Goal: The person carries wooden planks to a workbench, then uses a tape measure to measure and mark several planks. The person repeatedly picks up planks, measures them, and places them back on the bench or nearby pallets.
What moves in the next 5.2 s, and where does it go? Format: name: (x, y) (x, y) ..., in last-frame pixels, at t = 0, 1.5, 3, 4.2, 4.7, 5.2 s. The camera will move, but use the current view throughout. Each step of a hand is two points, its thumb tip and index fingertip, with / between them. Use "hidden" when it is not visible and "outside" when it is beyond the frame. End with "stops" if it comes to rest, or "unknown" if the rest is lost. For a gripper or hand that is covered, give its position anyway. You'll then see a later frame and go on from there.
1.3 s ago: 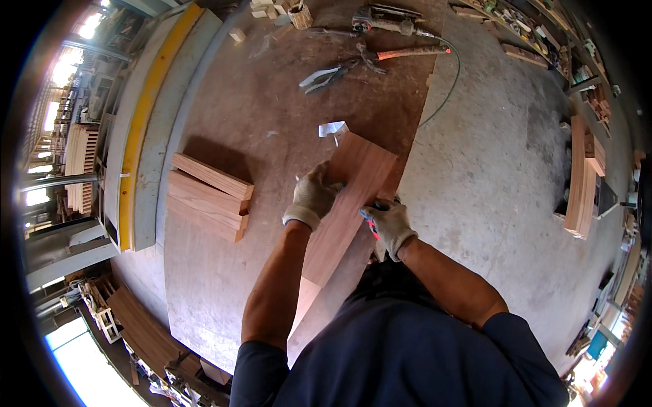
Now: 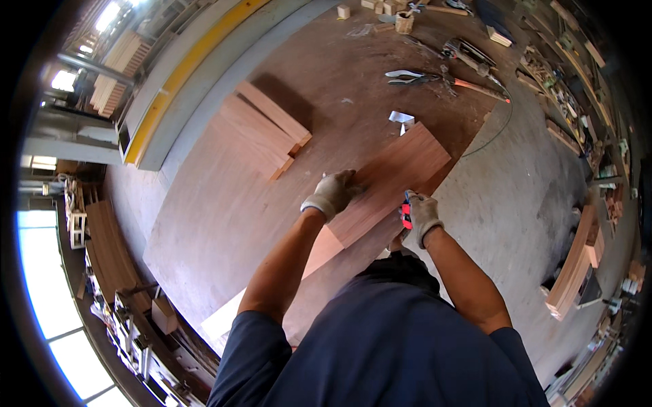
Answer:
red tape measure: (406, 215) (415, 202) (426, 197) (456, 182) stops
left hand: (362, 187)/(353, 171) (383, 164)/(380, 150) (369, 173)/(365, 167) (331, 203)/(326, 202) stops
right hand: (406, 191)/(404, 197) (414, 183)/(413, 192) (425, 170)/(425, 183) (445, 174)/(441, 166) (445, 169)/(444, 166) (446, 168)/(444, 164)

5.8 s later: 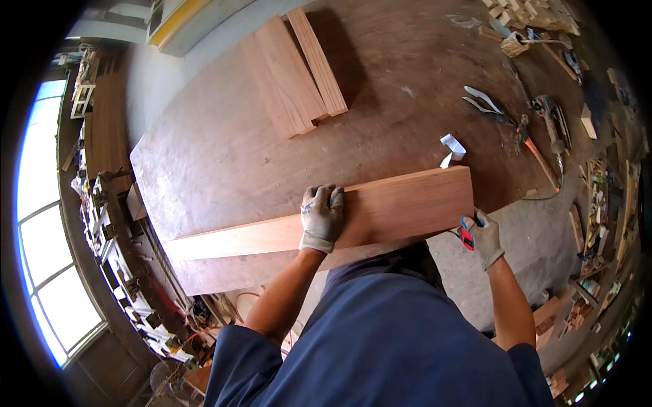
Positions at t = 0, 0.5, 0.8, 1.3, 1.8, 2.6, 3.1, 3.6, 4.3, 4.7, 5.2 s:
red tape measure: (467, 238) (467, 228) (464, 227) (462, 227) (463, 227) (475, 225) (476, 225) (480, 226) (479, 224) (477, 226) (468, 228)
left hand: (339, 191)/(334, 186) (349, 249)/(328, 208) (342, 236)/(331, 205) (340, 234)/(329, 205) (340, 235)/(329, 205) (335, 246)/(326, 224) (350, 237)/(341, 208) (346, 236)/(343, 209) (349, 234)/(342, 209) (349, 236)/(339, 208) (345, 237)/(335, 212)
right hand: (464, 217)/(465, 206) (466, 206)/(465, 204) (465, 205)/(463, 204) (462, 206)/(459, 207) (464, 206)/(460, 206) (475, 201)/(472, 202) (477, 202)/(474, 204) (480, 202)/(476, 203) (479, 202)/(475, 203) (475, 205)/(471, 203) (469, 207)/(466, 206)

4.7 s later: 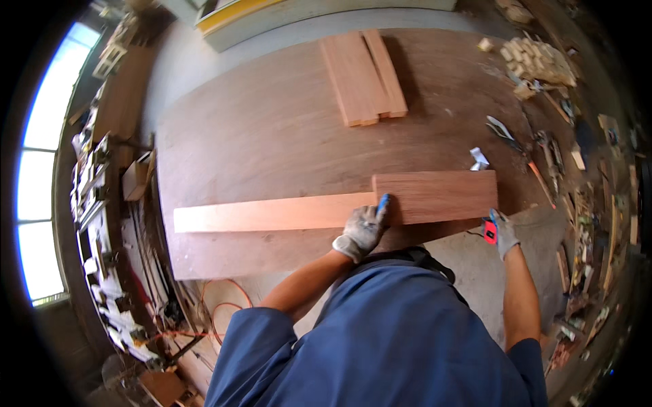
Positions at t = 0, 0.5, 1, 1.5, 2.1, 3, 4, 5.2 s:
red tape measure: (490, 231) (484, 230) (479, 230) (472, 236) hidden hidden (510, 179) (510, 179)
short wide wooden plank: (437, 197) (434, 197) (435, 194) (442, 193) (325, 161) (288, 153) stops
short narrow wooden plank: hidden hidden hidden hidden (417, 185) (421, 188) (431, 189) (398, 175)
white paper label strip: (479, 159) (479, 159) (479, 159) (479, 159) (479, 159) (475, 151) (497, 142) (477, 166)
left hand: (384, 228)/(382, 196) (380, 229)/(379, 198) (375, 229)/(377, 202) (430, 224)/(445, 176) (305, 202)/(307, 148) (428, 196)/(426, 166) (459, 197)/(470, 153) (421, 170)/(430, 162)
right hand: (490, 209)/(485, 211) (487, 209)/(483, 211) (483, 209)/(480, 209) (482, 214)/(477, 214) (490, 190)/(500, 183) (480, 159)/(478, 156) (496, 171)/(489, 171) (501, 177)/(495, 169)

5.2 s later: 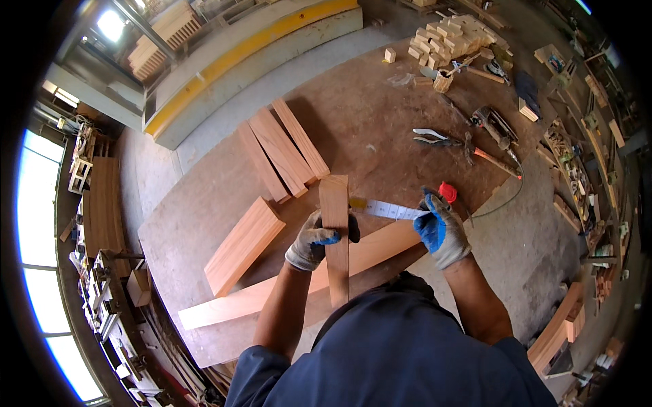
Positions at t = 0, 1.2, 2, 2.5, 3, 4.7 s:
left hand: (336, 237)/(352, 218) (333, 223)/(349, 208) stops
right hand: (432, 198)/(426, 190) (425, 211)/(425, 211) (430, 213)/(427, 206) (432, 214)/(429, 205) (432, 213)/(429, 207) (437, 209)/(431, 207)

